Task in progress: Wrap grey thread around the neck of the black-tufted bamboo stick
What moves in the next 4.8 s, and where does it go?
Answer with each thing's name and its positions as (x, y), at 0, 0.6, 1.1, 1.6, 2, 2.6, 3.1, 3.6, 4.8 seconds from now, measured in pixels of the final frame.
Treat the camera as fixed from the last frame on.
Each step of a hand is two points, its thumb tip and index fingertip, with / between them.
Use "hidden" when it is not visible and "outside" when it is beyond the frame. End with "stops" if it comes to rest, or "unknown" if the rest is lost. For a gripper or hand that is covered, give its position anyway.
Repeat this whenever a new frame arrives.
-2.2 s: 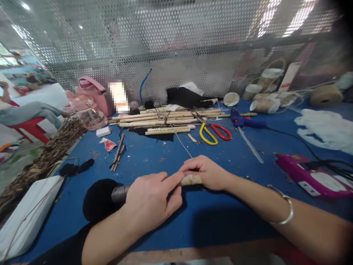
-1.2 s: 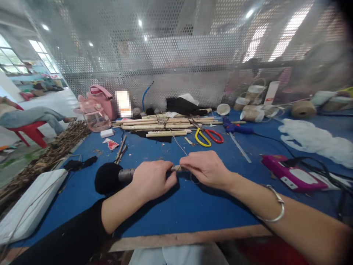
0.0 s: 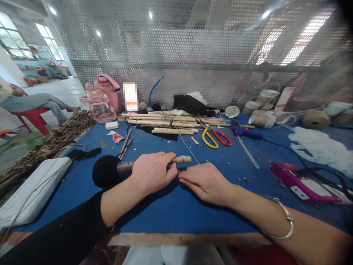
black-tufted bamboo stick: (142, 166) (150, 173) (148, 171) (142, 167) (151, 174) (150, 173) (144, 165) (149, 172) (151, 172)
left hand: (174, 164)/(174, 161) (183, 180)/(176, 178) (180, 176)/(176, 173) (177, 166)/(172, 165) (184, 182)/(176, 180) (181, 178)/(176, 176) (178, 166)/(172, 165) (183, 179)/(174, 176) (186, 181)/(177, 177)
right hand: (182, 179)/(182, 184) (183, 166)/(181, 170) (182, 178)/(187, 184) (185, 176)/(184, 182) (189, 167)/(185, 166) (184, 167)/(181, 169) (188, 174)/(182, 175) (187, 166)/(184, 170) (190, 162)/(186, 166)

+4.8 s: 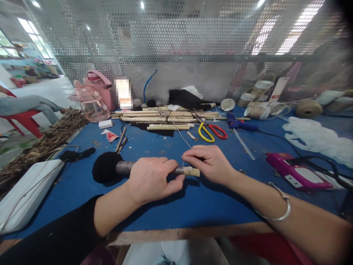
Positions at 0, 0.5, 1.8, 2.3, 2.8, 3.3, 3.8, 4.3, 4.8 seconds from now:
black-tufted bamboo stick: (146, 169) (137, 162) (159, 186) (159, 185) (152, 178) (142, 156) (140, 159) (140, 165) (139, 161)
grey thread: (186, 143) (188, 148) (195, 148) (211, 112) (235, 155) (229, 152) (228, 156) (182, 161) (226, 155)
left hand: (181, 176)/(173, 173) (173, 160)/(174, 154) (197, 208)/(192, 197) (196, 205)/(191, 196) (191, 192)/(189, 180) (179, 152)/(177, 146) (176, 159)/(175, 150) (177, 168)/(173, 166) (175, 162)/(175, 154)
right hand: (185, 157)/(181, 162) (181, 172)/(178, 174) (186, 69)/(182, 81) unknown

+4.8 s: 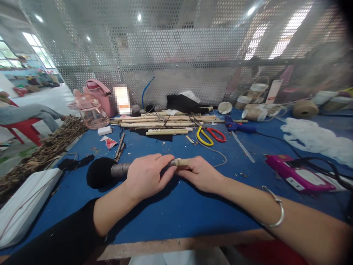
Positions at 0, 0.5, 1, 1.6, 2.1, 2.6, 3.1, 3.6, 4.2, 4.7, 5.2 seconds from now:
grey thread: (224, 159) (179, 170) (214, 155) (199, 147) (199, 146) (201, 148) (197, 145) (193, 152) (193, 145) (194, 151) (183, 145)
left hand: (174, 168)/(173, 159) (175, 176)/(172, 172) (175, 173)/(174, 165) (174, 174)/(173, 170) (173, 169)/(176, 157) (171, 168)/(172, 165) (176, 175)/(177, 166) (171, 165)/(171, 158) (178, 176)/(179, 166) (171, 165)/(173, 156) (178, 176)/(180, 167)
right hand: (175, 171)/(173, 178) (183, 166)/(180, 166) (177, 167)/(174, 172) (185, 167)/(180, 167) (178, 164)/(176, 169) (182, 168)/(177, 168) (179, 161)/(177, 165) (181, 175)/(178, 178) (180, 159)/(178, 165) (182, 177)/(179, 179) (183, 157)/(180, 160)

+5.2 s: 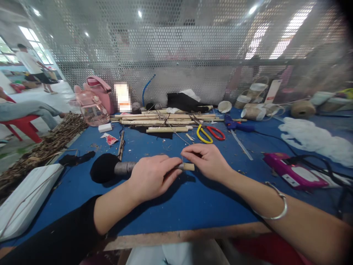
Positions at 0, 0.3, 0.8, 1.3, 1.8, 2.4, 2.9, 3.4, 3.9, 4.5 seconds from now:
black-tufted bamboo stick: (142, 168) (136, 165) (137, 166) (137, 165) (131, 165) (140, 168) (132, 164) (138, 169) (131, 166) (137, 167)
left hand: (179, 172)/(180, 163) (173, 162)/(175, 153) (175, 169)/(178, 164) (174, 165)/(178, 156) (170, 159)/(172, 152) (180, 175)/(180, 165) (172, 161)/(175, 152) (179, 174)/(178, 167) (173, 163)/(174, 153) (177, 172)/(178, 163)
right hand: (184, 153)/(180, 157) (179, 163)/(176, 169) (186, 158)/(181, 158) (177, 162)/(174, 166) (183, 165)/(179, 166) (181, 157)/(178, 161) (179, 168)/(177, 173) (183, 160)/(179, 163) (178, 169)/(176, 173) (181, 157)/(178, 161)

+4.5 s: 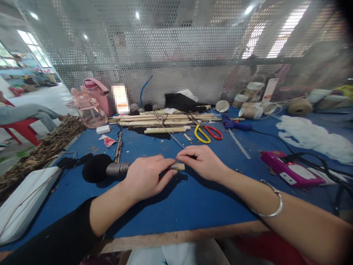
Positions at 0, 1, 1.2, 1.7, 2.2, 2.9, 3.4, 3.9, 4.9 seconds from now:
black-tufted bamboo stick: (133, 169) (134, 171) (131, 169) (125, 167) (135, 173) (127, 168) (132, 170) (134, 171) (130, 168)
grey thread: (178, 143) (181, 141) (179, 142) (183, 147) (180, 142) (185, 146) (183, 141) (180, 142) (185, 144)
left hand: (174, 172)/(175, 163) (175, 174)/(177, 166) (173, 170)/(176, 157) (169, 161)/(171, 152) (178, 176)/(180, 169) (170, 163)/(172, 154) (174, 171)/(176, 165) (176, 174)/(177, 167) (171, 165)/(172, 156)
right hand: (178, 158)/(175, 162) (179, 158)/(177, 160) (177, 157)/(173, 161) (180, 171)/(177, 174) (179, 156)/(176, 160) (178, 171)/(178, 173) (179, 159)/(178, 162) (176, 160)/(175, 164) (179, 165)/(175, 167)

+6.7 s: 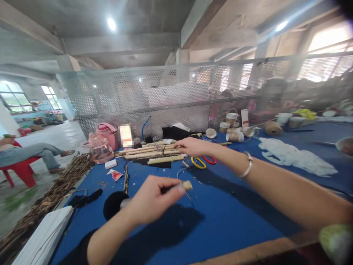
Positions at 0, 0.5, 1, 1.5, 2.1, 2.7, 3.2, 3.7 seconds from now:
black-tufted bamboo stick: (148, 197) (137, 190) (140, 200) (143, 201) (139, 196) (144, 200) (139, 198) (140, 200)
grey thread: hidden (183, 171) (179, 180) (179, 180) (181, 179) (185, 176) (187, 178) (191, 179)
left hand: (186, 191)/(184, 200) (172, 176)/(174, 175) (176, 196)/(178, 192) (180, 205)/(179, 202) (173, 192)/(176, 183) (180, 205)/(180, 200) (176, 195)/(171, 193) (177, 201)/(171, 203)

